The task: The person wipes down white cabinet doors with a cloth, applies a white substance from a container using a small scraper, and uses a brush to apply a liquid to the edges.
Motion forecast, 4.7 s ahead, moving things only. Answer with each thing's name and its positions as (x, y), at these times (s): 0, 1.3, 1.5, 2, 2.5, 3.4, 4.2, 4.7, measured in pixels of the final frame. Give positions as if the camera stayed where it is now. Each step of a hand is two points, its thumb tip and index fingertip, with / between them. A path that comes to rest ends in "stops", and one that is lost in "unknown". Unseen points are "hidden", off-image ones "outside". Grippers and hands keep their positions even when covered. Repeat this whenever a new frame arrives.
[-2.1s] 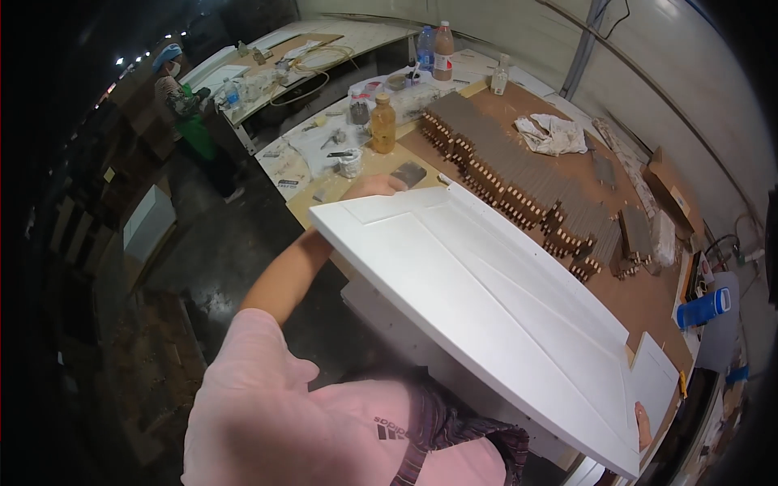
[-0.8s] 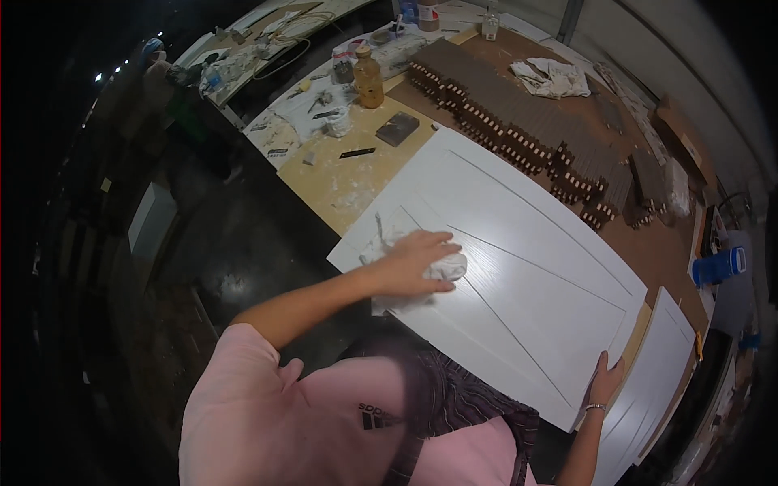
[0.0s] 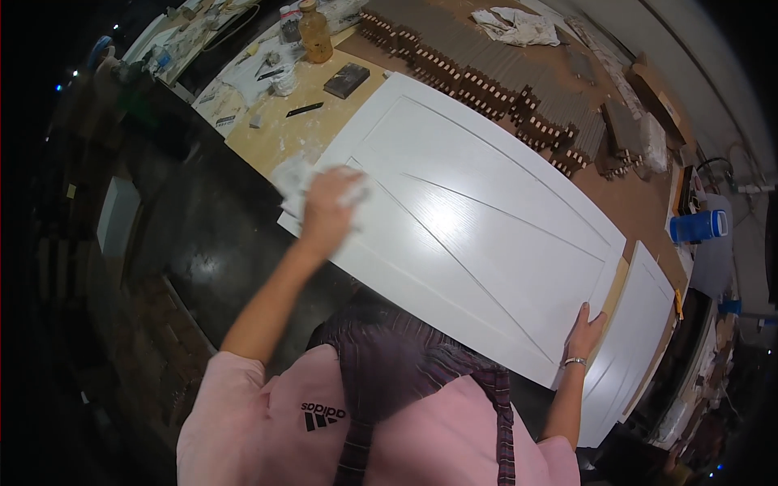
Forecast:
white cabinet door: (468, 219) (447, 200) stops
white wiping cloth: (314, 188) (290, 214) (296, 204) (280, 189) (278, 156) (291, 101) (288, 104) (278, 87)
bottle of amber liquid: (315, 33) (315, 33) (315, 33) (315, 33) (320, 31) (322, 70) (345, 54) (318, 45)
left hand: (359, 214)/(370, 195) (284, 167)/(299, 170) (256, 144)/(264, 137) (266, 188)/(281, 172) (262, 169)/(278, 150) (286, 86)/(305, 76) (285, 90)/(302, 79) (268, 87)/(282, 73)
right hand: (586, 302)/(598, 309) (343, 226)/(348, 229) (333, 197)/(332, 205) (308, 146)/(309, 146) (328, 42)/(359, 17) (331, 87)/(330, 65) (344, 70)/(335, 56) (328, 54)/(332, 35)

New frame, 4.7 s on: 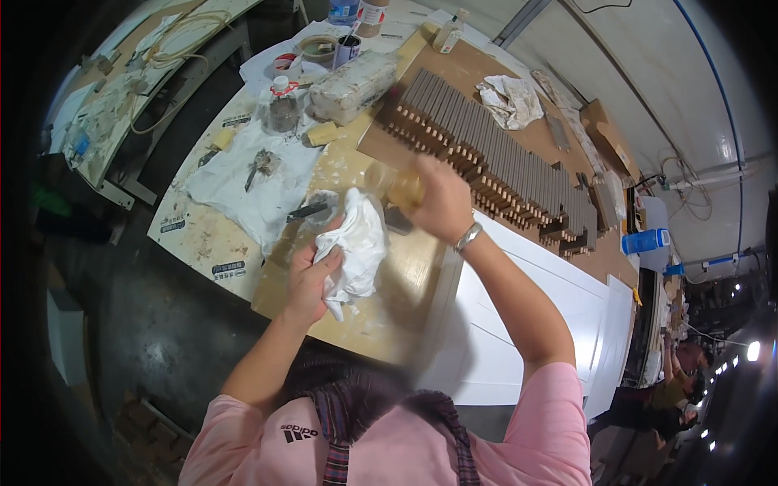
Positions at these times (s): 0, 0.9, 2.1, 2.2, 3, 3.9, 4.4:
white cabinet door: (517, 322) (517, 322) (517, 322) (517, 322) (507, 313) (568, 341) (572, 339)
white wiping cloth: (354, 249) (452, 243) (431, 342) (433, 356) (547, 368) (584, 352) (581, 343)
bottle of amber liquid: (404, 190) (378, 157) stops
left hand: (341, 253)/(344, 221) (458, 288)/(474, 271) (424, 385)/(449, 371) (421, 396)/(448, 382) (542, 397)/(567, 392) (574, 373)/(593, 365) (573, 359)/(586, 355)
right hand: (409, 198)/(413, 170) (488, 376)/(505, 355) (482, 375)/(501, 353) (483, 375)/(502, 354) (587, 382)/(587, 377) (579, 384)/(577, 375) (575, 387)/(574, 377)

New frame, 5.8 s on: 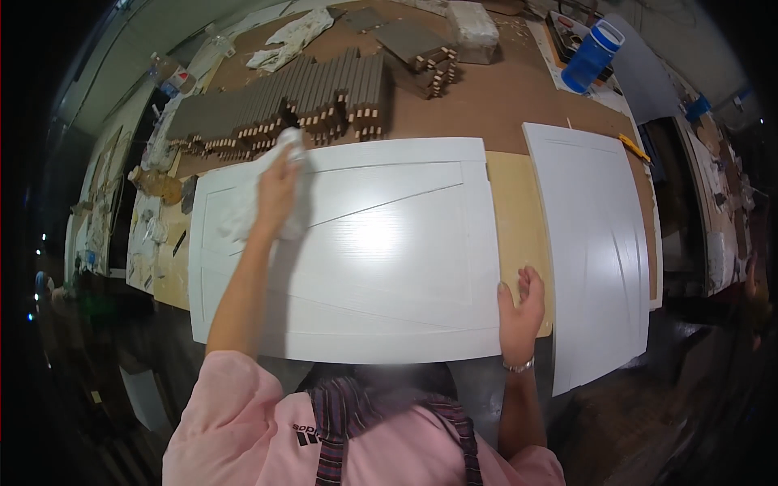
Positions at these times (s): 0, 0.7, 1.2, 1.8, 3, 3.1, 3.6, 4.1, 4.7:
white wiping cloth: (270, 194) (309, 178) (344, 168) (196, 201) (220, 228) (200, 244) (229, 222) (223, 232) (294, 274)
left hand: (297, 163)/(298, 146) (321, 229)/(331, 197) (365, 210)/(380, 190) (213, 217)/(221, 203) (237, 267)/(244, 251) (226, 257)/(225, 238) (252, 240)/(257, 223) (258, 242)/(258, 225) (222, 273)/(213, 249)
right hand: (508, 284)/(524, 269) (489, 246)/(514, 249) (487, 246)/(513, 248) (481, 238)/(507, 242) (490, 235)/(518, 238) (488, 233)/(514, 239) (491, 233)/(516, 239) (492, 231)/(517, 238) (522, 238)/(510, 239)

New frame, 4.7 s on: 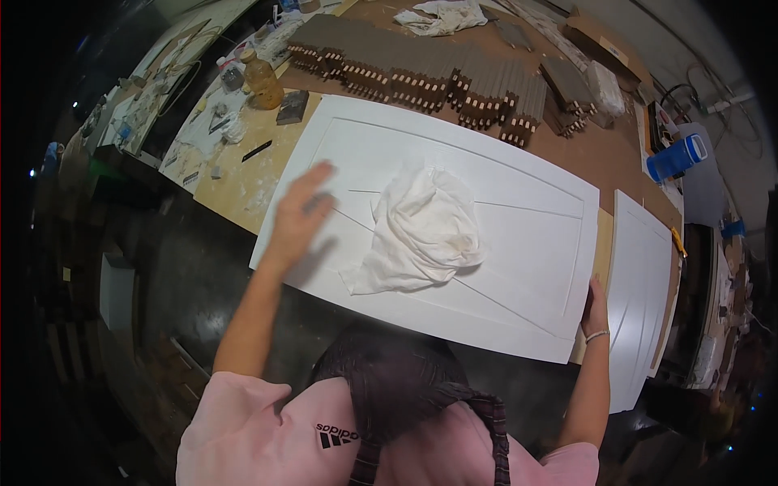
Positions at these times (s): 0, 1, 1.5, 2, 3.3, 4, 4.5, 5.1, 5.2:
white cabinet door: (438, 225) (400, 202) stops
white wiping cloth: (419, 233) (403, 229) (441, 231) (454, 254) (456, 249) (400, 178) (470, 249) stops
small metal scraper blade: (219, 125) (219, 125) (223, 127) (312, 141) (366, 164) (325, 139) (221, 124) stops
left hand: (332, 201)/(331, 172) (261, 177)/(262, 185) (217, 135)/(217, 128) (297, 151)/(308, 141) (354, 167)/(367, 159) (314, 150)/(321, 142) (217, 124)/(218, 123) stops
right hand: (592, 276)/(578, 274) (427, 261)/(445, 206) (468, 223)/(474, 207) (437, 238)/(448, 226) (437, 237)/(447, 227) (368, 209)/(371, 187) (461, 255)/(470, 237) (424, 215)/(429, 196) (366, 184)/(365, 163)

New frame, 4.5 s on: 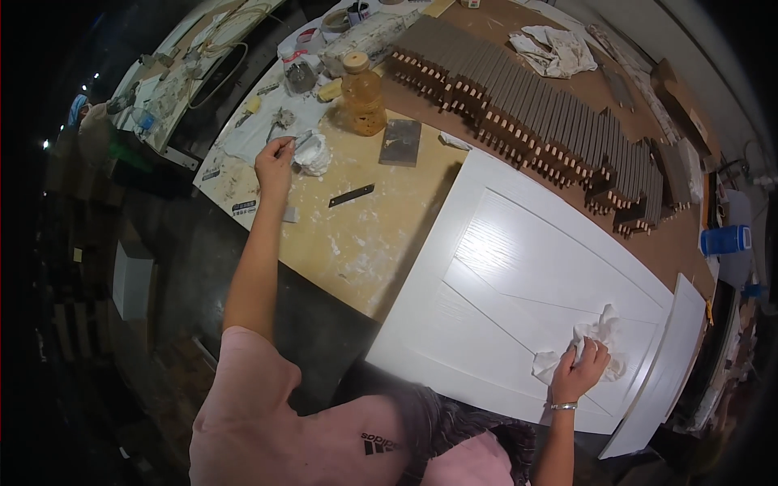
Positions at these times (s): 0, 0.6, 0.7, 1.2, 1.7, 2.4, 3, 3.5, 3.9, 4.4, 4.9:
small metal scraper blade: (298, 143) (302, 146) (306, 148) (306, 151) (312, 146) (321, 141) (301, 148) (304, 154) (314, 150) (310, 148) (301, 148)
small grey sponge block: (289, 214) (289, 214) (289, 214) (305, 205) (322, 196) (347, 175) (338, 151) (331, 150) (343, 150) (341, 151) (335, 153)
left hand: (292, 142)/(293, 140) (295, 143)/(295, 140) (299, 144)/(298, 141) (299, 147)/(306, 144) (303, 142)/(310, 141) (312, 142)/(313, 142) (285, 146)/(286, 148) (287, 154)/(290, 158) (299, 141)/(299, 136) (294, 146)/(294, 146) (285, 150)/(286, 154)
right hand: (576, 351)/(586, 337) (575, 337)/(585, 322) (539, 308)/(545, 288) (301, 224)/(298, 212) (323, 215)/(319, 199) (353, 190)/(351, 168) (347, 164)/(341, 143) (339, 163)/(332, 142) (348, 163)/(344, 143) (347, 161)/(346, 142) (343, 163)/(339, 146)

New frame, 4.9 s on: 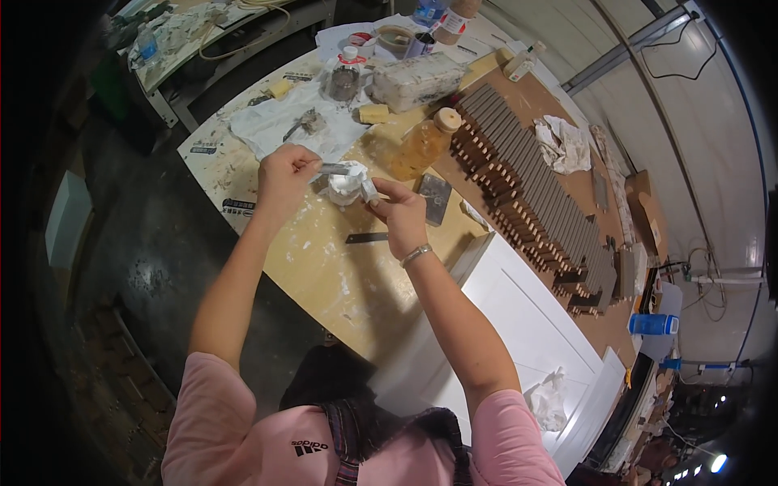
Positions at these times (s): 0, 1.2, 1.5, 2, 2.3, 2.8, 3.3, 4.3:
white wiping cloth: (546, 402) (546, 402) (546, 402) (544, 413) (546, 423) (555, 418) stops
small grey sponge block: (370, 190) (402, 223) (397, 257) (502, 326) (509, 334) (546, 351) (569, 355) (534, 343)
left hand: (319, 166)/(317, 170) (315, 173)/(310, 165) (383, 254)/(400, 248) (496, 330)/(508, 315) (506, 340)/(511, 327) (547, 356)/(544, 346) (571, 361)/(566, 349) (539, 344)/(530, 340)
right hand: (372, 202)/(370, 181) (401, 239)/(407, 214) (398, 278)/(403, 249) (525, 405)/(544, 391) (526, 420)/(541, 414) (524, 421)/(539, 414) stops

